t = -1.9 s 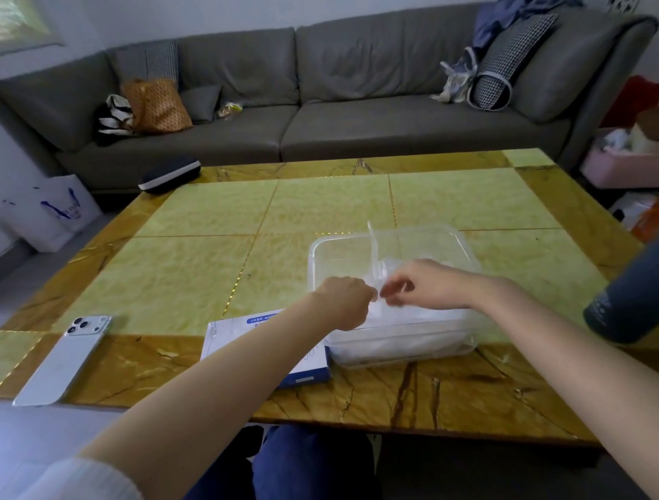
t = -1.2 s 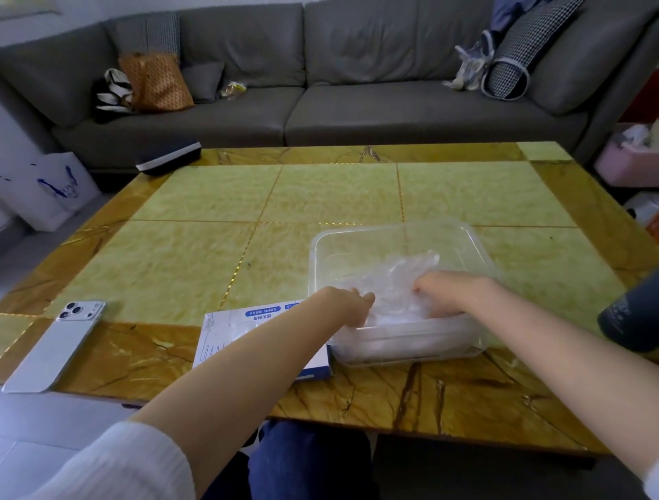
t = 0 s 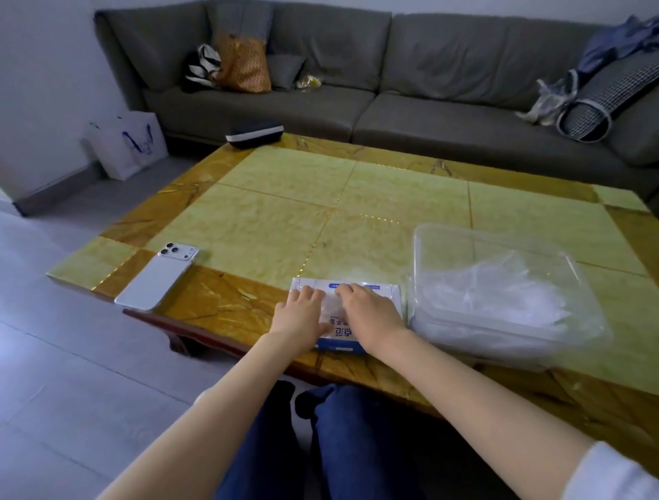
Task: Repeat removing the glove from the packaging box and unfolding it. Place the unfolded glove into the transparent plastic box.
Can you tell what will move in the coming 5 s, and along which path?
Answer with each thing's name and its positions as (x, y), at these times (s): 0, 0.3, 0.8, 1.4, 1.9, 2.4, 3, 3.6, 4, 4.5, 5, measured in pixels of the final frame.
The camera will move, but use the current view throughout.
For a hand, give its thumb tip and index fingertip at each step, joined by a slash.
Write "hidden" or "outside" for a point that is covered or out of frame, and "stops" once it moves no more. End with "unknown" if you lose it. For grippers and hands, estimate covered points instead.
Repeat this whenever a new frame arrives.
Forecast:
clear disposable glove: hidden (333, 302) (338, 300) (330, 305) (347, 295) (362, 257) (411, 236) (418, 262) (408, 229) (510, 191) (499, 282)
left hand: (332, 320)/(323, 285) (332, 319)/(323, 285) (332, 321)/(323, 286) (331, 319)/(322, 287) (332, 320)/(323, 288) (332, 323)/(323, 288) (410, 227)/(405, 213) (436, 240)/(437, 245) (383, 187)/(392, 220) (470, 170)/(477, 159) (454, 262)/(463, 272)
right hand: (347, 308)/(336, 288) (335, 297)/(346, 300) (352, 299)/(344, 288) (340, 304)/(333, 300) (355, 262)/(360, 264) (380, 212)/(389, 230) (437, 185)/(443, 215) (461, 208)/(449, 189) (439, 247)/(437, 243) (570, 189)/(569, 187) (551, 297)/(516, 303)

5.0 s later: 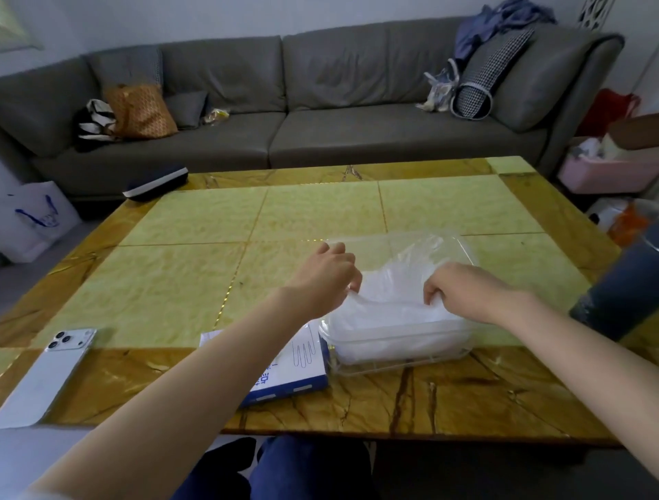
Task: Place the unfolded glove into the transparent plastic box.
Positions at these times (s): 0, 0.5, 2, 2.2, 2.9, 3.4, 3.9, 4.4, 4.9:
clear disposable glove: hidden hidden hidden hidden (238, 354) (252, 343) (256, 341) (264, 329) (280, 284)
left hand: (351, 277)/(365, 283) (353, 288)/(356, 294) (284, 283)/(292, 267) (231, 337)/(241, 311) (258, 365)/(242, 329) stops
right hand: (449, 285)/(423, 298) (398, 287)/(381, 287) (332, 292)/(309, 276) (275, 326)/(256, 310) (242, 340)/(246, 339) (263, 316)/(269, 320) (278, 314)/(270, 323) (263, 314)/(274, 291) (311, 236)/(304, 249)

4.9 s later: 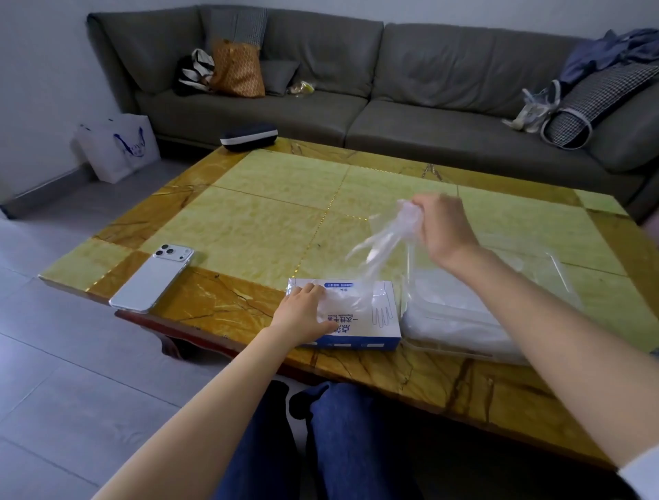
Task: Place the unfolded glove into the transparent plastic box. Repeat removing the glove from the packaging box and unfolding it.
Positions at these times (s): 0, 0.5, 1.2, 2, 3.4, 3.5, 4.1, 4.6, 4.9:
clear disposable glove: (381, 249) (368, 268) (355, 264) (376, 224) (470, 249) (496, 230) (480, 254) (482, 269) (466, 288)
left hand: (339, 319)/(326, 285) (373, 267)/(375, 237) (366, 208)/(372, 212) (345, 209)/(343, 219) (481, 199)/(481, 190) (497, 172)/(504, 166) (446, 270)/(449, 270) (446, 265)/(455, 261) (427, 299)/(435, 289)
right hand: (424, 214)/(413, 224) (395, 235)/(380, 242) (370, 262)/(386, 212) (382, 235)/(392, 261) (480, 223)/(494, 222) (520, 195)/(529, 192) (506, 277)/(482, 278) (467, 277)/(461, 274) (472, 317)/(463, 306)

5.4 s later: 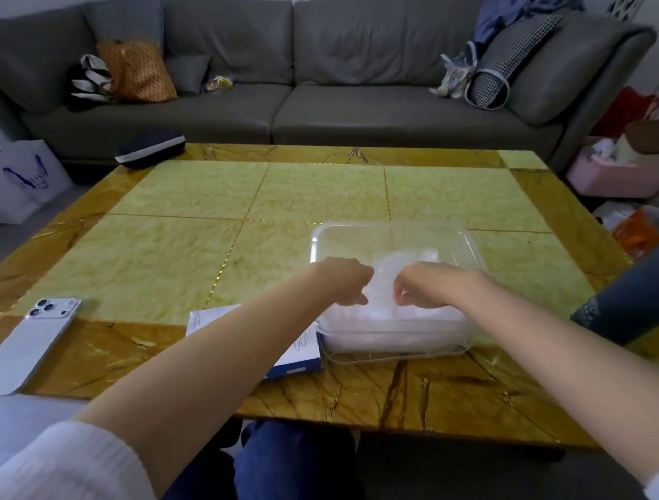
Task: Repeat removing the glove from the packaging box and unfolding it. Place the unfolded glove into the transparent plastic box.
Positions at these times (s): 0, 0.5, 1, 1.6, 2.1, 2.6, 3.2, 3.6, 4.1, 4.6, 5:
clear disposable glove: hidden hidden (227, 335) (234, 327) (227, 337) (251, 314) (241, 321) (244, 291) (268, 254) (277, 243) (298, 252)
left hand: (365, 293)/(361, 274) (236, 325)/(233, 298) (243, 353)/(229, 315) (245, 351)/(227, 313) (244, 352)/(228, 313) (245, 355)/(225, 313) (244, 355)/(228, 316) (245, 355)/(227, 315) (213, 375)/(192, 369) (293, 298)/(260, 252) (248, 227)/(244, 229)
right hand: (400, 295)/(397, 299) (264, 300)/(243, 294) (231, 326)/(238, 324) (247, 296)/(249, 301) (221, 331)/(234, 322) (263, 280)/(264, 280) (240, 295)/(238, 299) (261, 224)/(256, 228) (279, 187)/(283, 200) (276, 177)/(278, 185) (369, 209)/(369, 223)

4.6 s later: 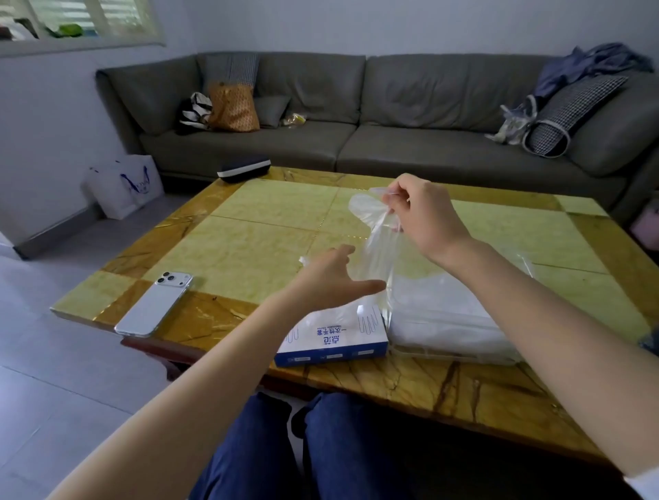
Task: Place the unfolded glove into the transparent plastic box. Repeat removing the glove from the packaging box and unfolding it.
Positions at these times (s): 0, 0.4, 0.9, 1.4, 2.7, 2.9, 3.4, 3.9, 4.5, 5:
clear disposable glove: (378, 237) (388, 248) (385, 283) (404, 283) (428, 261) (432, 262) (466, 237) (451, 289) (448, 301) hidden
left hand: (384, 280)/(355, 247) (358, 224)/(357, 224) (386, 278)/(375, 264) (382, 278)/(386, 274) (415, 255)/(416, 222) (421, 226)/(422, 230) (425, 250)/(435, 255) (410, 289)/(409, 296) (410, 317)/(429, 296) (418, 255)/(424, 242)
right hand: (386, 189)/(385, 196) (446, 223)/(443, 234) (399, 270)/(397, 252) (423, 260)/(427, 266) (440, 235)/(445, 240) (451, 262)/(463, 255) (526, 258)/(501, 252) (454, 318)/(452, 317) (481, 323)/(446, 297) (436, 270)/(416, 264)

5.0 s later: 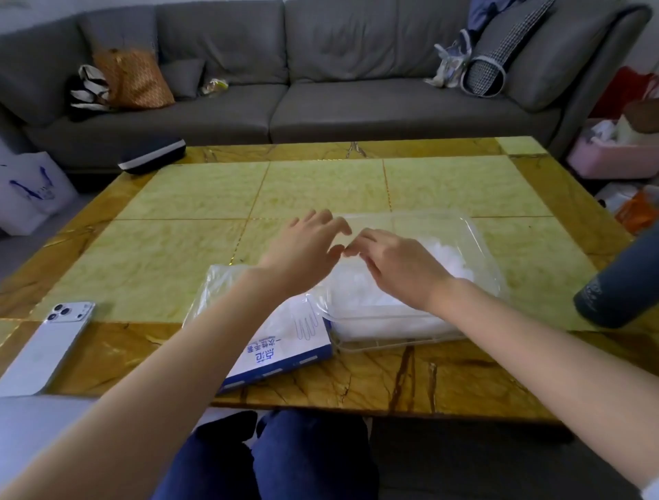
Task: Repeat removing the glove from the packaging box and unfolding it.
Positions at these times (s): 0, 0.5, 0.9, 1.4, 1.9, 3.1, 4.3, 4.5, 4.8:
clear disposable glove: (221, 291) (237, 313) (238, 270) (248, 257) (235, 294) (392, 249) (396, 273) (395, 274) hidden
left hand: (346, 241)/(353, 223) (225, 282)/(223, 294) (206, 239)/(199, 254) (223, 279)/(212, 282) (184, 295)/(191, 281) (350, 268)/(359, 276) (353, 293)/(374, 276) (371, 281)/(374, 256) (265, 263)/(272, 248)
right hand: (369, 256)/(346, 252) (290, 334)/(265, 315) (273, 336)/(261, 310) (260, 253)/(306, 179) (254, 291)/(252, 263) (442, 270)/(399, 259) (428, 291)/(403, 275) (419, 280)/(403, 264) (318, 286)/(293, 267)

